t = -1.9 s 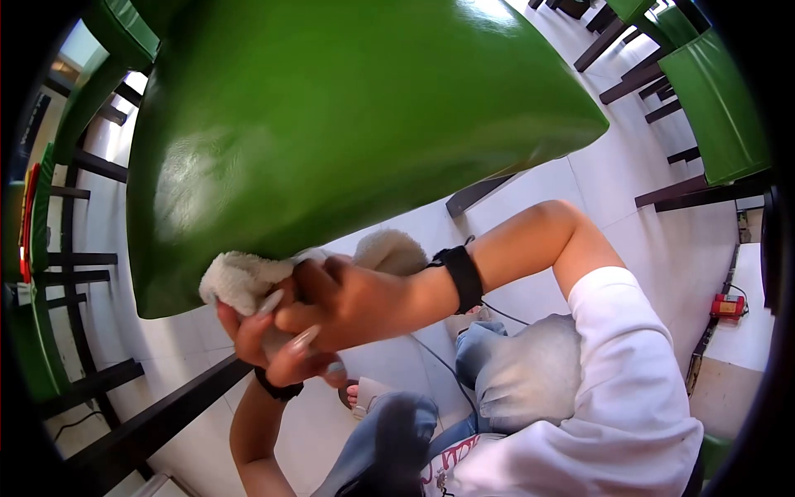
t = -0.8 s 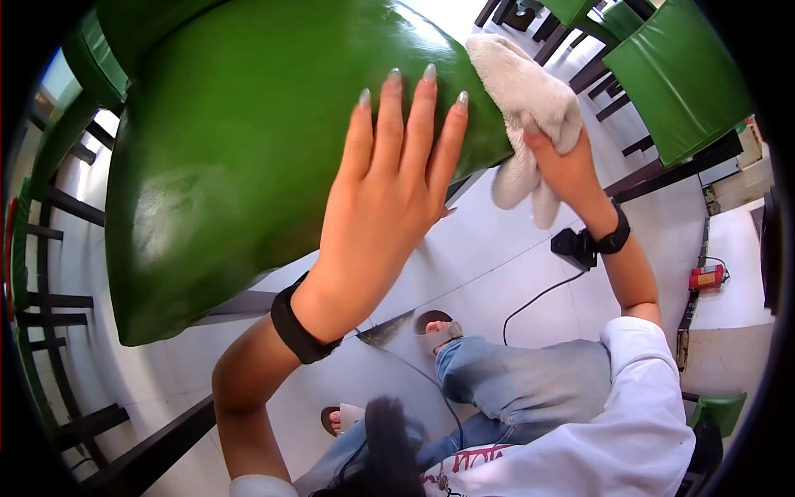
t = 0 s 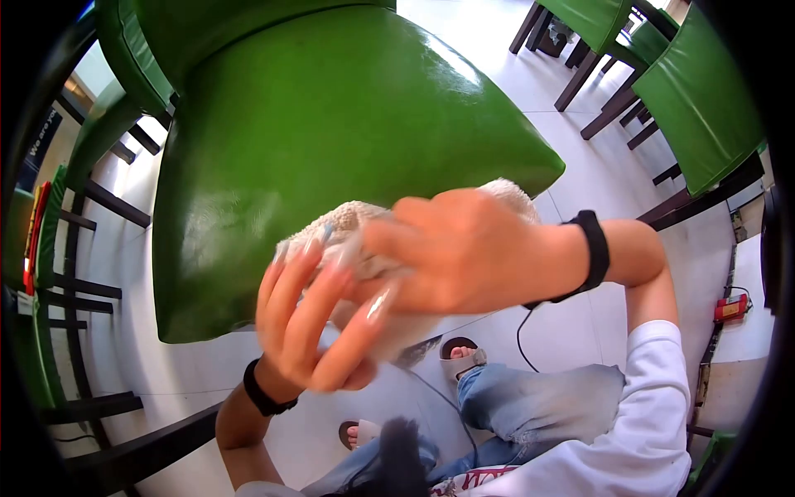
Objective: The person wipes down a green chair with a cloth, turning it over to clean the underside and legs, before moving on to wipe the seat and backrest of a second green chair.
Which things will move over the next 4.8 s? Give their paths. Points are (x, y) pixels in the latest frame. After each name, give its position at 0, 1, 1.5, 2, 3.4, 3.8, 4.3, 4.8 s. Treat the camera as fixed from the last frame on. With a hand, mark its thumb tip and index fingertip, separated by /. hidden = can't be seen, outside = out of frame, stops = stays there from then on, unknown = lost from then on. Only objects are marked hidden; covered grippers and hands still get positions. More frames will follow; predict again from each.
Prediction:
white cloth: (366, 248) (215, 174) (265, 249) (198, 152) (289, 60) (312, 23) (403, 224) (416, 33)
left hand: (384, 357)/(377, 293) (187, 370)/(160, 349) (341, 359)/(345, 342) (176, 270)/(168, 223) (351, 209)/(295, 142) (355, 204)/(308, 147) (383, 282)/(389, 248) (465, 153)/(448, 63)
right hand: (403, 283)/(377, 281) (183, 290)/(178, 281) (319, 249)/(249, 256) (219, 156)/(159, 172) (303, 61)/(254, 55) (335, 26)/(314, 25) (458, 247)/(440, 236) (478, 64)/(437, 36)

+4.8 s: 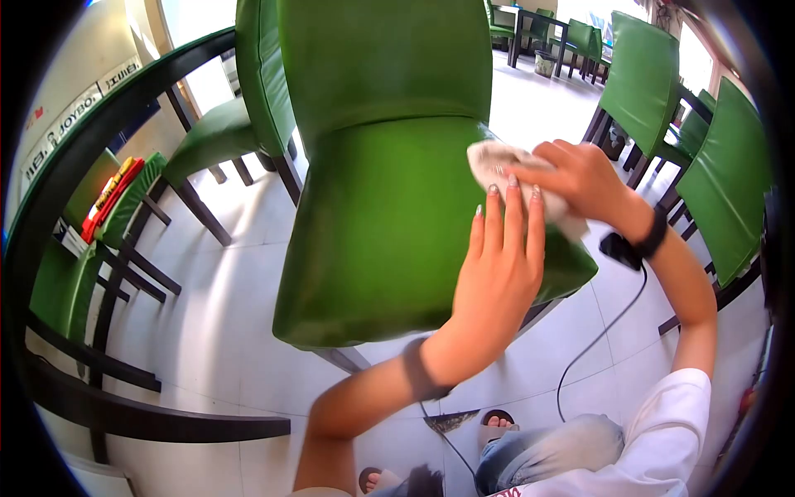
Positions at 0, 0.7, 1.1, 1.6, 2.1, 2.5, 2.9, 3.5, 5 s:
white cloth: (512, 170) (524, 301) (593, 230) (560, 250) (361, 364) (403, 292) (401, 258) (284, 381) (330, 359)
green padded chair: (404, 174) (404, 174) (404, 174) (391, 182) (337, 212) (325, 212) (321, 223) (325, 215) (325, 215)
left hand: (531, 256)/(530, 201) (529, 340)/(550, 307) (464, 325)/(463, 257) (414, 349)/(398, 287) (202, 363)/(184, 320) (351, 416)/(328, 390) (296, 392)/(280, 373) (333, 437)/(294, 427) (390, 389)/(404, 374)
right hand: (546, 195)/(524, 176) (558, 339)/(556, 326) (601, 214)/(596, 203) (565, 225)/(556, 210) (359, 368)/(352, 340) (424, 308)/(416, 281) (401, 284)/(398, 247) (311, 408)/(295, 397) (362, 357)/(333, 345)

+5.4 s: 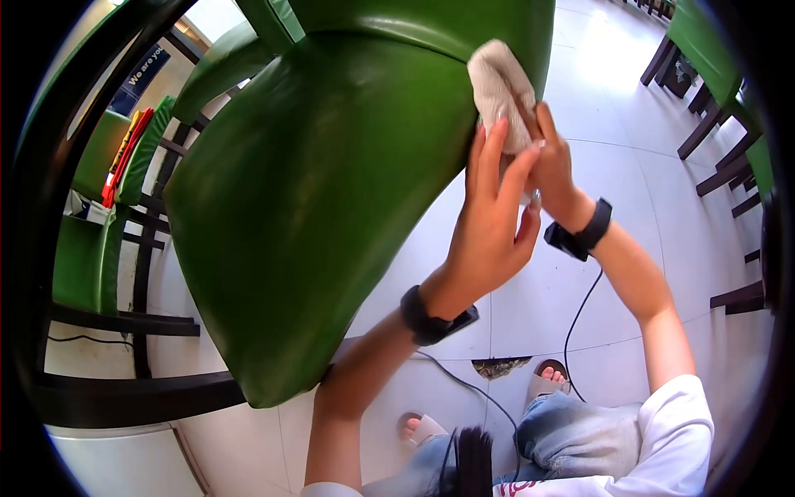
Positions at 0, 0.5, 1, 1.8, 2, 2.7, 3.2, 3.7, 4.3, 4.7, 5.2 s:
white cloth: (502, 93) (521, 108) (508, 162) (510, 112) (535, 126) (468, 160) outside (425, 218) (374, 165) (402, 138) (429, 165)
green padded chair: (348, 130) (348, 130) (348, 130) (348, 130) (348, 130) (302, 120) outside stops
left hand: (528, 215)/(536, 156) (537, 233)/(571, 180) (528, 250)/(543, 204) (517, 235)/(537, 179) (451, 298)/(455, 254) (205, 290)/(187, 264) (276, 240)/(187, 192) (448, 271)/(445, 230) (385, 244)/(396, 189) (436, 251)/(469, 186) (451, 199)/(445, 168)
right hand: (507, 148)/(503, 90) (518, 154)/(523, 97) (506, 195)/(506, 146) (517, 148)/(506, 97) (544, 151)/(541, 103) (481, 129)/(465, 112) (467, 59)/outside (427, 257)/(411, 217) (394, 209)/(371, 190) (401, 224)/(415, 126) (421, 185)/(414, 165)

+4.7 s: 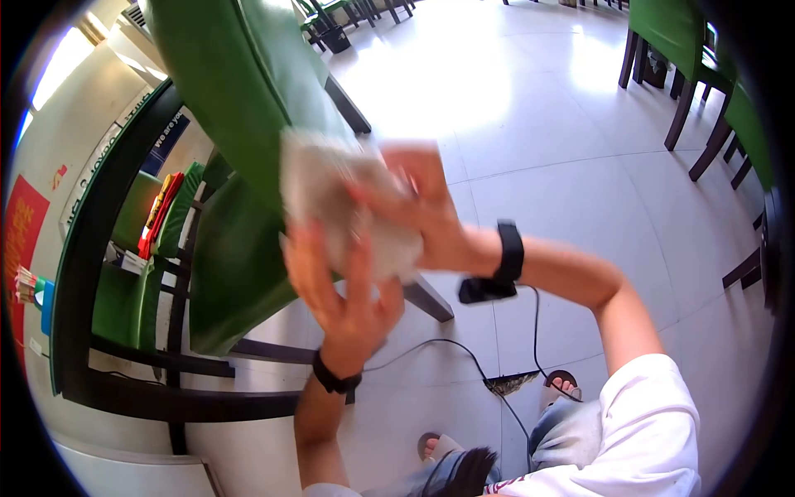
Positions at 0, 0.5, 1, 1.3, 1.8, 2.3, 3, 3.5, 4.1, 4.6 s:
white cloth: (348, 205) (406, 213) (309, 87) (388, 193) (295, 253) hidden hidden outside (205, 141) outside
left hand: (374, 260)/(369, 223) (413, 235)/(407, 214) (379, 227)/(345, 179) (387, 223)/(308, 196) (305, 246)/(299, 224) unknown
right hand: (360, 250)/(344, 201) (401, 229)/(396, 214) (315, 105)/(319, 85) (376, 218)/(363, 190) (323, 258)/(289, 231) unknown

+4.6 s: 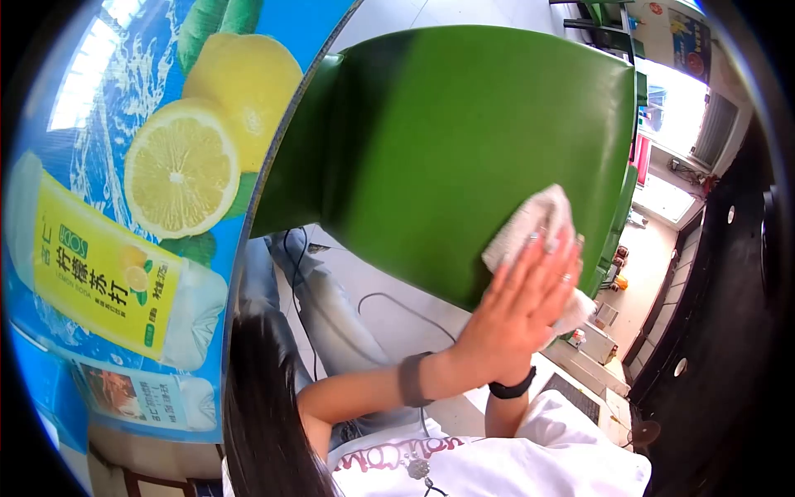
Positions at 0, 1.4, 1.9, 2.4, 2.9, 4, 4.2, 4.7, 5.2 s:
white cloth: (534, 242) (431, 132) (402, 68) (576, 69) (368, 118) (453, 326) (600, 276) (619, 219) (625, 134)
left hand: (545, 321)/(561, 274) (423, 157)/(414, 123) (434, 162)/(422, 105) (528, 70)/(515, 32) (334, 115)/(321, 100) (414, 249)/(415, 217) (499, 256)/(505, 213) (545, 337)/(565, 278) (574, 256)/(606, 192)
right hand: (498, 263)/(527, 222) (395, 144)/(410, 116) (399, 108)/(401, 83) (519, 33)/(542, 10) (322, 112)/(321, 100) (438, 358)/(408, 336) (599, 316)/(615, 296) (608, 249)/(610, 217) (622, 162)/(622, 116)

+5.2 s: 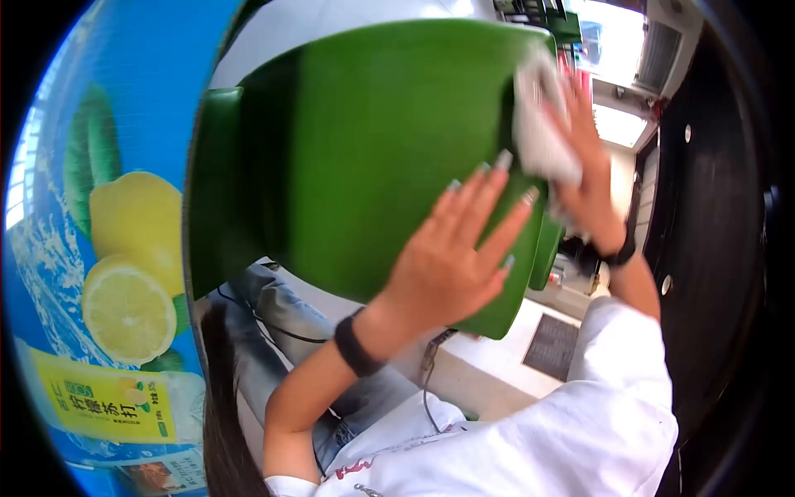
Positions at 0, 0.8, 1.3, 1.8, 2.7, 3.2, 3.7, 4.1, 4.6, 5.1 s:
white cloth: (544, 124) (591, 157) (592, 147) (573, 213) (490, 328) (377, 306) (530, 317) (432, 347) (363, 331) (312, 297)
left hand: (497, 270)/(522, 205) (474, 325)/(477, 290) (448, 294)/(444, 245) (443, 292)/(435, 245) (409, 310)/(412, 269) (280, 301)/(280, 283) (353, 330)/(350, 327) (375, 353)/(377, 345) (333, 316)/(330, 308) (295, 291)/(291, 277)
right hand: (544, 155)/(537, 106) (563, 186)/(575, 151) (592, 165)/(568, 136) (575, 223)/(551, 197) (469, 347)/(468, 338) (349, 327)/(335, 315) (475, 340)/(470, 326) (428, 330)/(420, 316) (338, 301)/(327, 288) (301, 272)/(293, 260)

